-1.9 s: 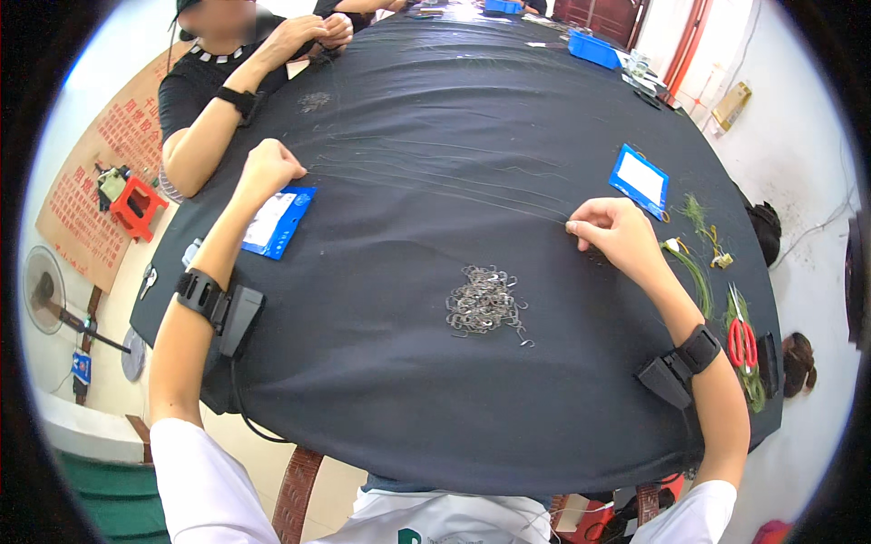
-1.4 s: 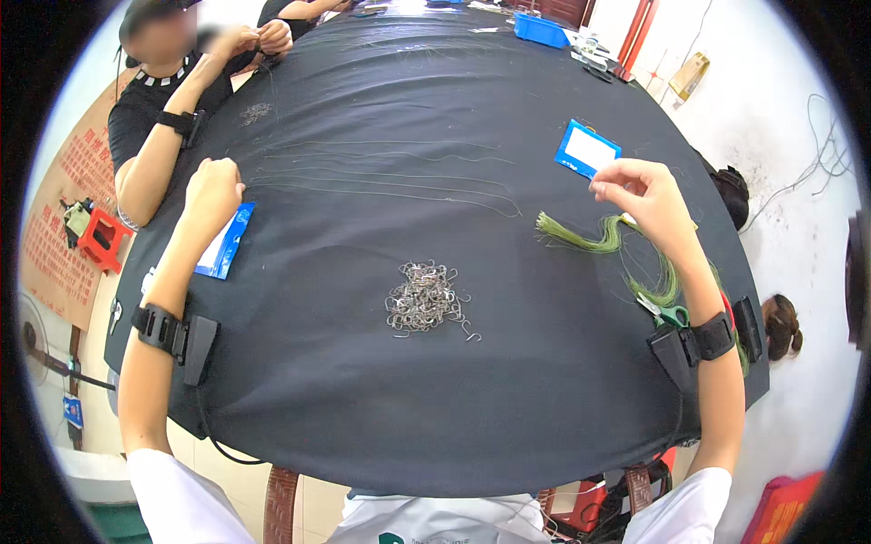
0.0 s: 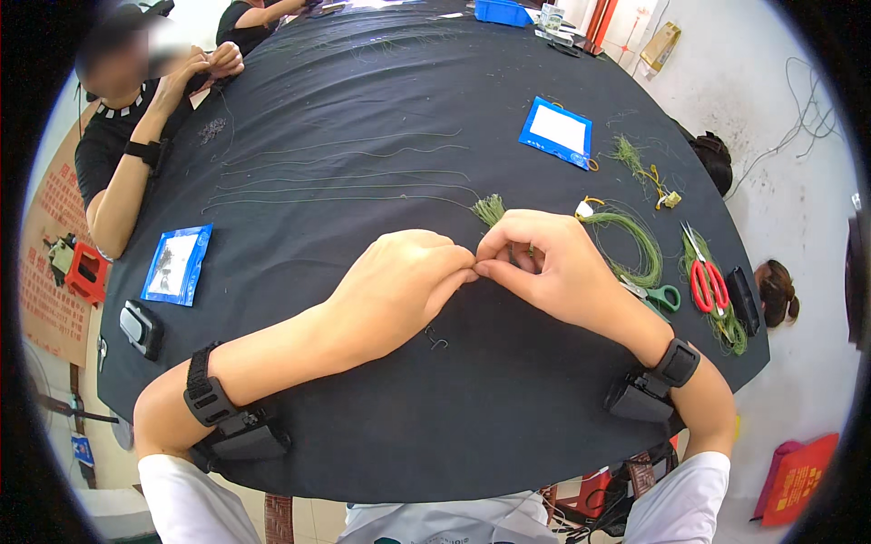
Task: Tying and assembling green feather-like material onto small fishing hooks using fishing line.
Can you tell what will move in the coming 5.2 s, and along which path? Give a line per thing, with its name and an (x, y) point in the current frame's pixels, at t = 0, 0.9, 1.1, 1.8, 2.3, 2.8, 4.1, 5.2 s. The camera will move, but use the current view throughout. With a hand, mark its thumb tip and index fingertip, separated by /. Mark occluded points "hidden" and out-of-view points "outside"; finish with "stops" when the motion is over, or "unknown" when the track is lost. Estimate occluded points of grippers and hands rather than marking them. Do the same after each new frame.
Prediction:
bundle of green lines: (599, 224) (571, 227) (572, 228) (582, 207) (591, 189) (592, 191) (583, 223) (583, 223)
green-handled scissors: (653, 295) (653, 295) (653, 295) (653, 295) (653, 295) (653, 295) (619, 393) (699, 253)
single green line strand: (476, 258) (526, 255) (523, 259) (502, 258) (412, 195) (343, 179) (476, 276) (452, 277)
left hand: (464, 279)/(465, 264) (494, 275)/(489, 296) (492, 283)/(485, 302) (413, 305)/(410, 328) (193, 223)/(205, 237) (68, 193)/(79, 187) (361, 321)/(361, 349) (419, 310)/(418, 309)
right hand: (489, 269)/(492, 259) (573, 219)/(573, 210) (574, 217)/(575, 207) (596, 196)/(593, 189) (605, 188)/(598, 178) (620, 193)/(616, 185) (671, 386)/(664, 381) (487, 283)/(461, 207)

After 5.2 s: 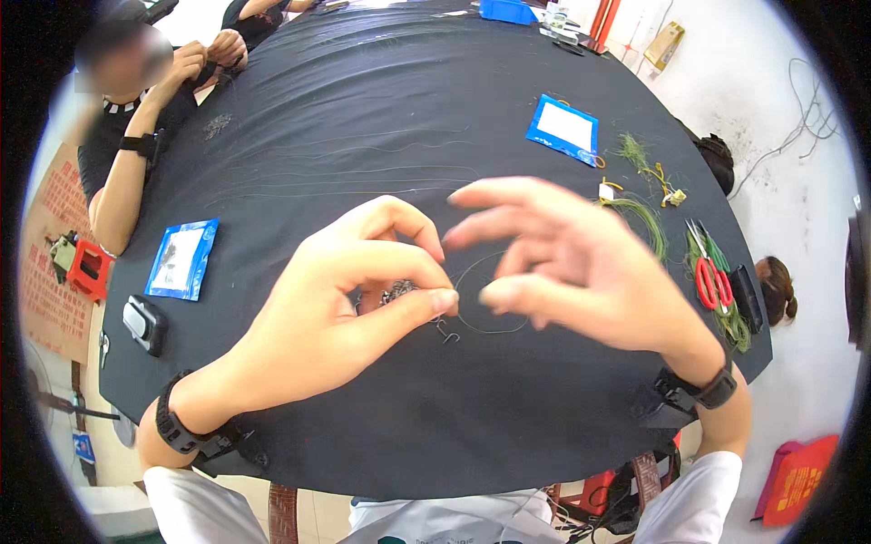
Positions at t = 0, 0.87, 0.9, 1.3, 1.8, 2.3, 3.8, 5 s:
single green line strand: (470, 272) (482, 293) (481, 294) (481, 297) (485, 291) (457, 296) (456, 300) (459, 308)
left hand: (436, 305)/(434, 304) (411, 320)/(414, 307) (414, 325)/(418, 311) (444, 333)/(448, 314) (441, 327)/(438, 313) (438, 301)/(437, 289) (436, 304)/(441, 291) (440, 314)/(445, 301)
right hand: (505, 278)/(477, 202) (481, 275)/(482, 282) (481, 275)/(480, 281) (480, 274)/(477, 281) (483, 267)/(481, 272) (468, 298)/(458, 306) (469, 303)/(465, 303) (472, 310)/(467, 311)

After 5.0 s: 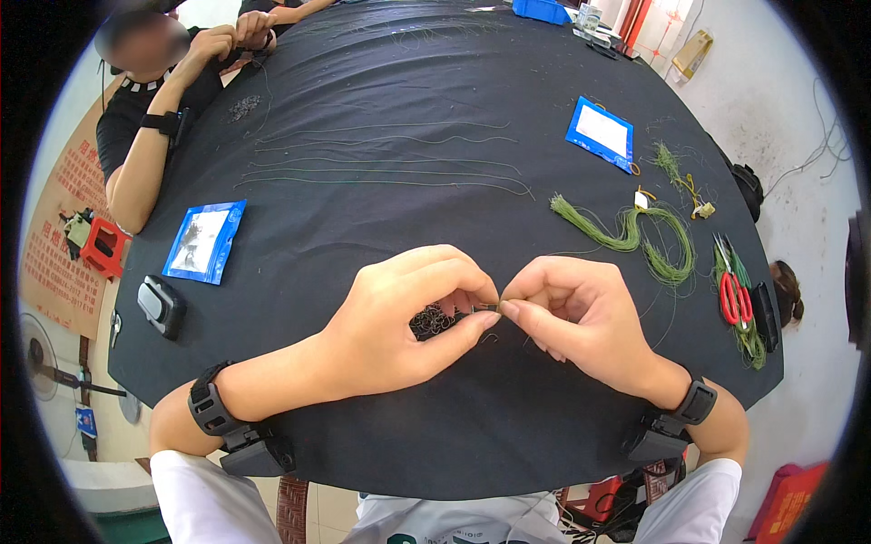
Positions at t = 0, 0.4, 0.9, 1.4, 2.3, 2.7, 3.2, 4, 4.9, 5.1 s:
single green line strand: (498, 307) (494, 307) (490, 290) (472, 88) (508, 223) (527, 261) (504, 259) (519, 280) stops
small metal fishing hook: (493, 307) (494, 308) hidden hidden hidden (522, 287) (516, 305) hidden hidden hidden
left hand: (479, 313)/(485, 300) (475, 306)/(481, 295) (468, 286)/(469, 280) (292, 81)/(326, 75) (363, 147)/(408, 145) (489, 277)/(505, 288) (498, 298)/(506, 303) (492, 280)/(494, 279) (489, 280)/(494, 284) (493, 288)/(498, 290)
right hand: (511, 310)/(505, 311) (510, 309)/(501, 311) (513, 304)/(505, 310) (626, 176)/(618, 178) (594, 215)/(578, 234) (521, 315)/(556, 315) (527, 322)/(548, 311) (531, 318)/(528, 254) (553, 306)/(553, 272) (551, 302)/(548, 285)

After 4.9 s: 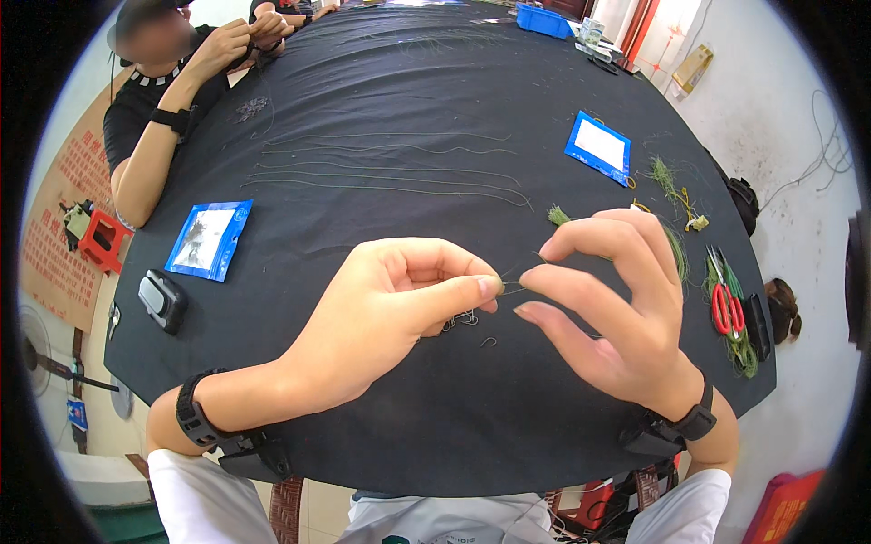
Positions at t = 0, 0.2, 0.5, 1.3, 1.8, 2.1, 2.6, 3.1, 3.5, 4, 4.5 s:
single green line strand: (514, 286) (515, 291) (516, 292) (515, 283) (514, 273) (502, 282) (509, 280) (511, 280) (535, 299) (531, 318) (524, 294)
left hand: (489, 284)/(494, 288) (493, 292)/(498, 294) (496, 302)/(501, 300) (490, 287)/(496, 286) (486, 276)/(491, 279) (481, 264)/(485, 264) (472, 282)/(476, 270) (474, 286)/(487, 278) (489, 313)/(508, 302) (491, 321)/(507, 310) (477, 299)/(493, 292)
right hand: (550, 311)/(550, 277) (547, 308)/(545, 290) (545, 308)/(546, 292) (545, 283)/(537, 278) (543, 278)/(533, 283) (526, 306)/(518, 297) (530, 318)/(512, 314) (518, 338)/(521, 320) (555, 291)/(558, 279) (529, 295)/(523, 285) (527, 336)/(509, 316)

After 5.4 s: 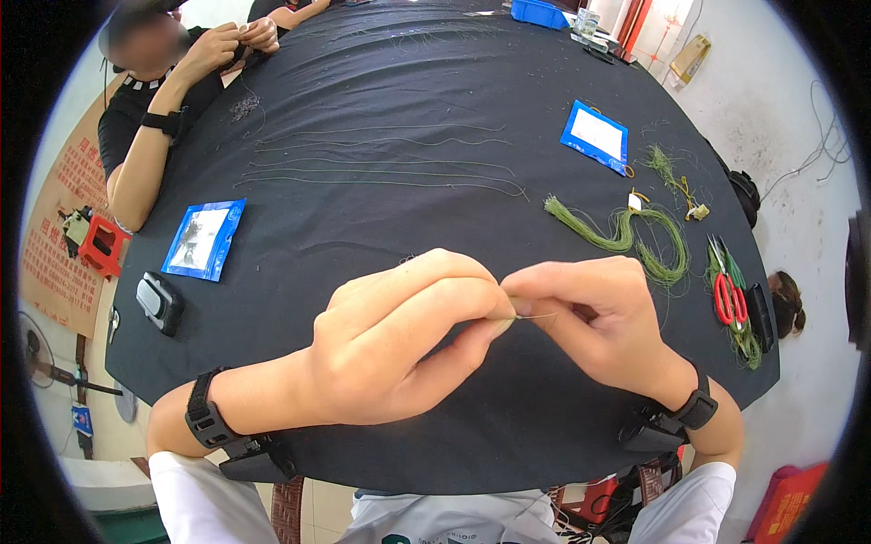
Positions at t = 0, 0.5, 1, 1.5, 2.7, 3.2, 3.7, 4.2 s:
single green line strand: (525, 316) (515, 294) (522, 304) (526, 305) (521, 304) (512, 322) (520, 315) (511, 324)
left hand: (480, 318)/(496, 303) (473, 297)/(487, 286) (484, 330)/(502, 316) (490, 329)/(509, 315) (477, 322)/(495, 316) (470, 316)/(489, 310) (472, 329)/(495, 326) (470, 318)/(488, 313)
right hand: (516, 305)/(506, 290) (515, 339)/(501, 319) (539, 291)/(538, 274) (537, 292)/(534, 278) (545, 307)/(544, 284) (510, 334)/(502, 318) (554, 327)/(541, 292) (504, 348)/(497, 334)

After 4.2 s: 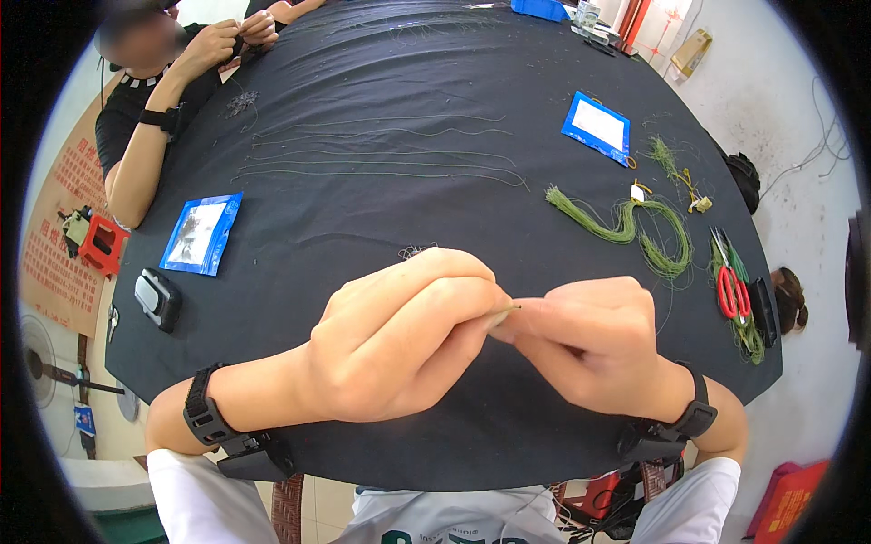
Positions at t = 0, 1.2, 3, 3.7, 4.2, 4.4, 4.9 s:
single green line strand: (516, 307) (533, 280) (520, 301) (511, 283) (513, 290) (511, 297) (552, 226)
small metal fishing hook: (517, 307) (521, 323) hidden (519, 289) hidden hidden hidden
left hand: (475, 301)/(494, 295) (479, 313)/(499, 307) (489, 292)/(501, 283) (461, 286)/(500, 248) (489, 311)/(490, 292) (481, 298)/(487, 285) (484, 275)/(483, 277)
right hand: (509, 332)/(502, 317) (548, 365)/(536, 326) (534, 303)/(520, 298) (542, 291)/(524, 286) (527, 303)/(511, 303) (545, 284)/(530, 289) (692, 138)/(657, 125)

